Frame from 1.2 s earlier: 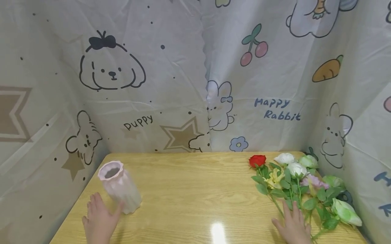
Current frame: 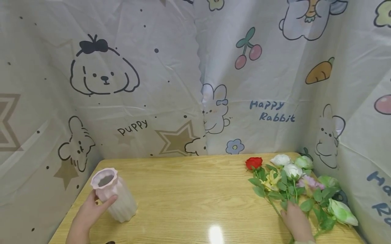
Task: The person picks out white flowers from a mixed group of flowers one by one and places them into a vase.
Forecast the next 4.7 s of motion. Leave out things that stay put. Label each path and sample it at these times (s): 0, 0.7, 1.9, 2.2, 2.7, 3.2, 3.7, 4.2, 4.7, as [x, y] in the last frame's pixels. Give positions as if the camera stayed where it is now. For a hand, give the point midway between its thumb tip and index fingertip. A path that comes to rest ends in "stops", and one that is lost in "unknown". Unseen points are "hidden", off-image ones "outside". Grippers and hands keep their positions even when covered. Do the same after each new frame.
pink and white ribbed vase: [115, 195] [116, 195] [130, 194] [141, 191] [160, 188] [174, 189] [180, 188] stops
white rose with narrow leaves: [280, 161] [280, 162] [275, 145] [274, 141] [273, 141] [273, 140] [246, 110] [198, 89] [169, 68]
left hand: [108, 187] [108, 188] [124, 185] [135, 183] [153, 179] [169, 179] [175, 178] stops
right hand: [277, 205] [283, 207] [280, 200] [279, 198] [279, 199] [278, 198] [254, 170] [217, 151] [195, 142]

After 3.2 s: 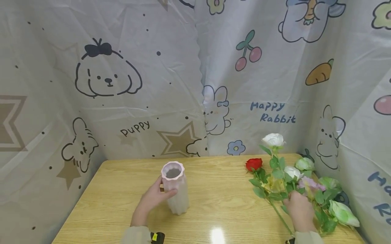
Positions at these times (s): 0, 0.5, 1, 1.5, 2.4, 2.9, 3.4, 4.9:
white rose with narrow leaves: [273, 141] [246, 111] [199, 90] [171, 70] [129, 32] [137, 30] [159, 86] [153, 114]
right hand: [279, 199] [254, 170] [217, 151] [195, 142] [170, 129] [167, 131] [174, 158] [216, 161]

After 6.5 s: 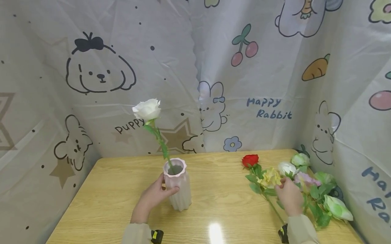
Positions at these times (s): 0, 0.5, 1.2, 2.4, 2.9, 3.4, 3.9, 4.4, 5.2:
white rose with broad leaves: [287, 169] [288, 172] [285, 170] [252, 126] [232, 106] [214, 94] [195, 85] [189, 59] [175, 72]
right hand: [272, 182] [284, 204] [282, 200] [265, 160] [242, 143] [224, 133] [207, 127] [192, 116] [170, 128]

